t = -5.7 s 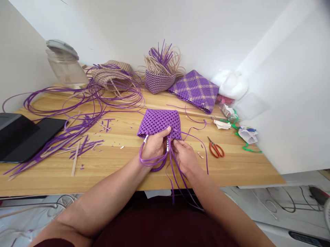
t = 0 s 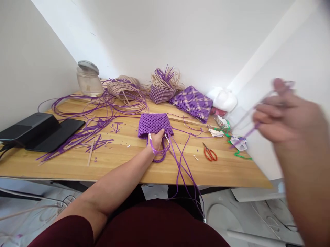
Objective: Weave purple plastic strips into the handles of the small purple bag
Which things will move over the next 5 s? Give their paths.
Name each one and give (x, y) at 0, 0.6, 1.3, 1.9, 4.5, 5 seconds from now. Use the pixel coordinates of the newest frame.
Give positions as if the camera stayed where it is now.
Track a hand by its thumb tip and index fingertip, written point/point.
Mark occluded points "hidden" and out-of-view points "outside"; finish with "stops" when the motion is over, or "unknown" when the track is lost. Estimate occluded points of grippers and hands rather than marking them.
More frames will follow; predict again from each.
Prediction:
long purple plastic strips: (181, 161) (178, 154) (178, 154) (178, 152) (179, 158) (181, 165)
left hand: (166, 129)/(160, 126) (163, 125)/(163, 124) (161, 125)/(163, 125) (165, 128)/(164, 127) (173, 133)/(169, 131) (173, 133)/(169, 135)
right hand: (280, 84)/(269, 87) (191, 102)/(187, 98) (168, 125)/(167, 124) (169, 126)/(169, 128) (168, 129)/(169, 132) (175, 146)/(172, 150)

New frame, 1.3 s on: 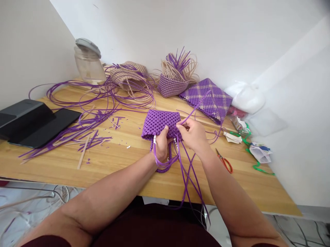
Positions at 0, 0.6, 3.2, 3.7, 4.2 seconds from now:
small purple woven bag: (161, 124) (161, 124) (162, 127) (165, 128) (167, 128)
long purple plastic strips: (186, 163) (186, 161) (186, 169) (188, 177) (190, 180)
left hand: (168, 125)/(170, 125) (172, 129)/(172, 127) (183, 136)/(177, 134) (183, 137)/(178, 138) unknown
right hand: (178, 126)/(176, 125) (178, 128)/(178, 129) (177, 131)/(178, 135) (183, 153)/(180, 158) (182, 142)/(180, 138)

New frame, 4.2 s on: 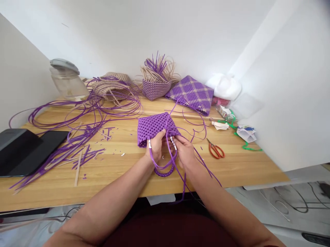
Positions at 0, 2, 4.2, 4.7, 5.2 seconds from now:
right hand: (172, 139)/(170, 135) (243, 192)/(252, 207) (169, 140)/(170, 149) (177, 147)/(177, 154) (169, 142)/(171, 144)

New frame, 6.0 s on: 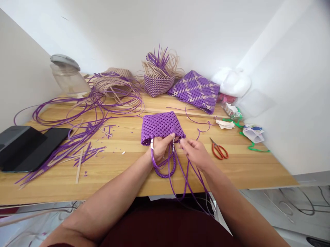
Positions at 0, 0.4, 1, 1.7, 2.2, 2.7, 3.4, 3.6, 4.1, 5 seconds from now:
small purple woven bag: (162, 127) (165, 128) (163, 125) (143, 119) (152, 125) (155, 125) (160, 125) (161, 126) (164, 126) (166, 128)
long purple plastic strips: (186, 173) (188, 174) (187, 180) (184, 180) (182, 180) (180, 177) (183, 180) (185, 183) (187, 181) (189, 183)
left hand: (177, 134)/(177, 136) (179, 137)/(177, 144) (175, 133)/(173, 140) (155, 122)/(155, 123) (165, 124)/(165, 129) (171, 129)/(170, 135) (175, 132)/(171, 141) (174, 132)/(171, 138) (173, 131)/(172, 142) (175, 132)/(170, 138)
right hand: (180, 141)/(181, 148) (178, 148)/(177, 149) (175, 160)/(178, 163) unknown

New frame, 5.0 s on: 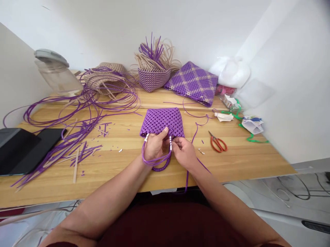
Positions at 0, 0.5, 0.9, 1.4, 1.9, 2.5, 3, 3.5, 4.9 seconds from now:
small purple woven bag: (162, 123) (161, 121) (160, 122) (164, 124) (165, 124) (165, 125) (169, 126) (162, 137) (162, 176)
long purple plastic strips: (188, 177) (182, 171) (182, 174) (181, 177) (180, 177) (181, 177) (176, 183) (187, 197) outside
left hand: (172, 127)/(167, 133) (169, 124)/(167, 133) (168, 125)/(165, 132) (180, 136)/(172, 134) (180, 141)/(175, 135) (179, 135)/(174, 135) (180, 136)/(172, 143) (177, 148)/(171, 152) (184, 208)/(176, 190)
right hand: (171, 143)/(172, 145) (173, 142)/(173, 141) (174, 147)/(173, 149) (172, 147)/(171, 150) (172, 147)/(171, 151) (177, 155)/(177, 160) (172, 155)/(175, 165) (175, 164)/(177, 171) (178, 204)/(176, 198)

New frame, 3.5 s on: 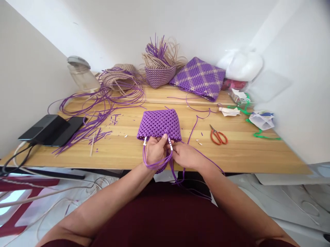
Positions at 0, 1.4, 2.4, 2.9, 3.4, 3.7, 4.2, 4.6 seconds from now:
small purple woven bag: (160, 125) (154, 153) (151, 164) (151, 177) (157, 169) (156, 168) (156, 171) (154, 167)
long purple plastic strips: (176, 176) (177, 245) (177, 245) hidden hidden hidden hidden hidden
left hand: (170, 134)/(166, 138) (170, 180)/(167, 168) (169, 202)/(170, 178) outside (156, 230)/(160, 219) (173, 213)/(169, 197) (162, 206)/(166, 195) (166, 196)/(167, 193)
right hand: (171, 150)/(173, 156) (164, 176)/(166, 175) (166, 191)/(167, 183) (165, 190)/(171, 185) (172, 191)/(172, 192) (170, 191)/(171, 187) (165, 200)/(168, 198) (160, 206)/(164, 192)

